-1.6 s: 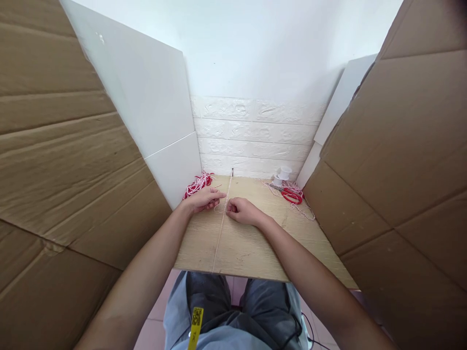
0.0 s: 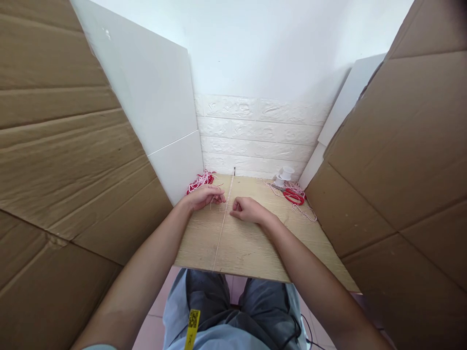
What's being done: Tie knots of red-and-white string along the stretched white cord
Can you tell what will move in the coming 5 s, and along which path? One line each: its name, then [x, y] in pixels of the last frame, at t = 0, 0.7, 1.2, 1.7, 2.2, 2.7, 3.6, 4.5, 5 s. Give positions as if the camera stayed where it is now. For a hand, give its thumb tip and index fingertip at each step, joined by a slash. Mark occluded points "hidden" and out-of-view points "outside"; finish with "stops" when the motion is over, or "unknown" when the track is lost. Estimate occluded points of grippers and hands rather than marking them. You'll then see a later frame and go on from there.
left hand: [225, 193]/[220, 199] [227, 194]/[221, 199] [230, 195]/[220, 200] [228, 203]/[222, 210] [223, 208]/[221, 214] [223, 206]/[217, 208] [221, 206]/[215, 205] [225, 213]/[217, 211] [228, 211]/[223, 207]
right hand: [232, 214]/[235, 211] [233, 209]/[227, 201] [233, 209]/[227, 203] [233, 211]/[230, 207] [231, 211]/[228, 212] [231, 212]/[232, 216] [233, 210]/[237, 214] [235, 205]/[233, 204] [233, 200]/[234, 204]

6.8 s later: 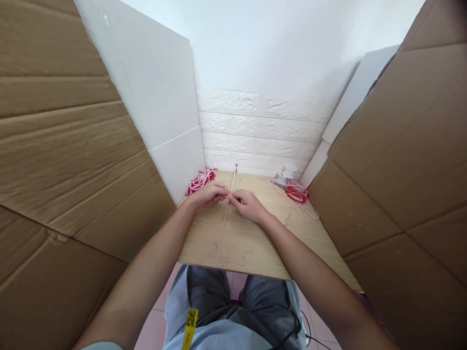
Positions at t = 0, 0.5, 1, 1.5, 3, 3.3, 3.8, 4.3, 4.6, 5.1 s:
right hand: [229, 198]/[229, 206] [227, 204]/[230, 213] stops

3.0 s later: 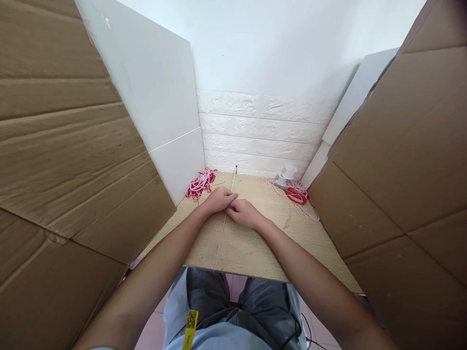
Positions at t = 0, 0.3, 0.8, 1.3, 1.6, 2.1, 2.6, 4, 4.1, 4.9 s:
thin pale pink knotting string: [230, 203] [230, 203] [230, 203] [230, 203] [230, 203] [230, 203] [228, 202] [239, 201] [239, 201] [236, 205]
right hand: [227, 209]/[231, 217] [227, 209]/[231, 217] [227, 210]/[231, 217] [227, 209]/[231, 217] [227, 209]/[230, 217] [227, 209]/[230, 217] [226, 208]/[233, 216] [245, 202]/[250, 209] [246, 202]/[250, 211] [240, 208]/[243, 208]

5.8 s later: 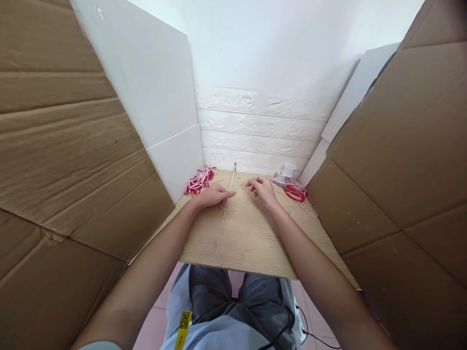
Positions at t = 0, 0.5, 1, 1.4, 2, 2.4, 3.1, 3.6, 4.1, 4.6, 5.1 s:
left hand: [237, 194]/[224, 206] [232, 185]/[221, 201] [229, 193]/[222, 196] [224, 203]/[223, 205] [225, 211]/[225, 210] [228, 214]/[225, 212] [225, 213]/[223, 212] [220, 196]/[221, 194] [225, 182]/[222, 183] [223, 178]/[219, 180] [225, 180]/[222, 184]
right hand: [249, 182]/[250, 185] [239, 214]/[241, 215] [235, 208]/[233, 210] [240, 208]/[230, 207] [234, 213]/[232, 212] [230, 211]/[232, 211] [230, 209]/[230, 209] [231, 208]/[233, 208] [230, 209]/[232, 205] [235, 209]/[235, 209] [235, 203]/[237, 204]

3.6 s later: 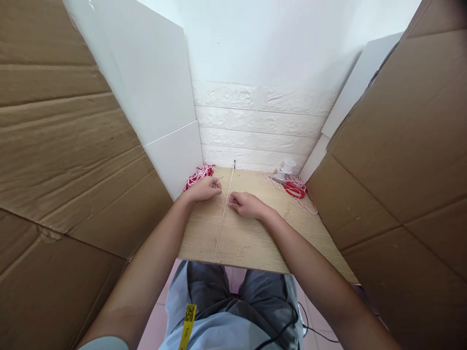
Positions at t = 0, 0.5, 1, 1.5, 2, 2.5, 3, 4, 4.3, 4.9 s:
left hand: [220, 193]/[220, 191] [224, 179]/[221, 180] [222, 175]/[218, 177] [224, 177]/[222, 181] [226, 188]/[226, 194] [229, 187]/[226, 198] [232, 189]/[225, 200] [222, 202]/[217, 204] [221, 201]/[217, 204] [224, 206]/[219, 207]
right hand: [230, 206]/[232, 206] [229, 206]/[231, 202] [235, 206]/[234, 206] [235, 200]/[236, 201] [233, 204]/[230, 202] [235, 206]/[236, 209] [235, 206]/[237, 210] [235, 204]/[237, 209] [236, 204]/[237, 209] [240, 195]/[239, 194]

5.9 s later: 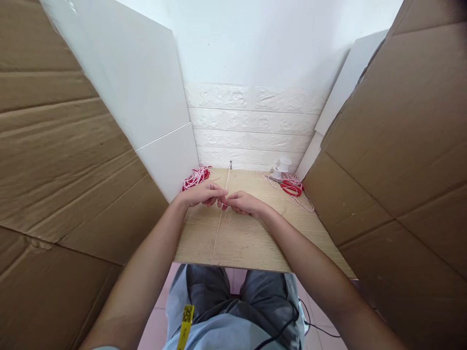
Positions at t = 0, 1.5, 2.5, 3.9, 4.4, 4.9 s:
thin pale pink knotting string: [223, 207] [236, 195] [230, 199] [224, 210] stops
left hand: [228, 195]/[225, 205] [227, 198]/[218, 204] [228, 201]/[216, 206] [223, 208]/[220, 210] stops
right hand: [225, 204]/[223, 210] [258, 183]/[260, 189] [240, 204]/[235, 201] [230, 217]/[230, 216] [231, 212]/[230, 212] [229, 210]/[229, 210]

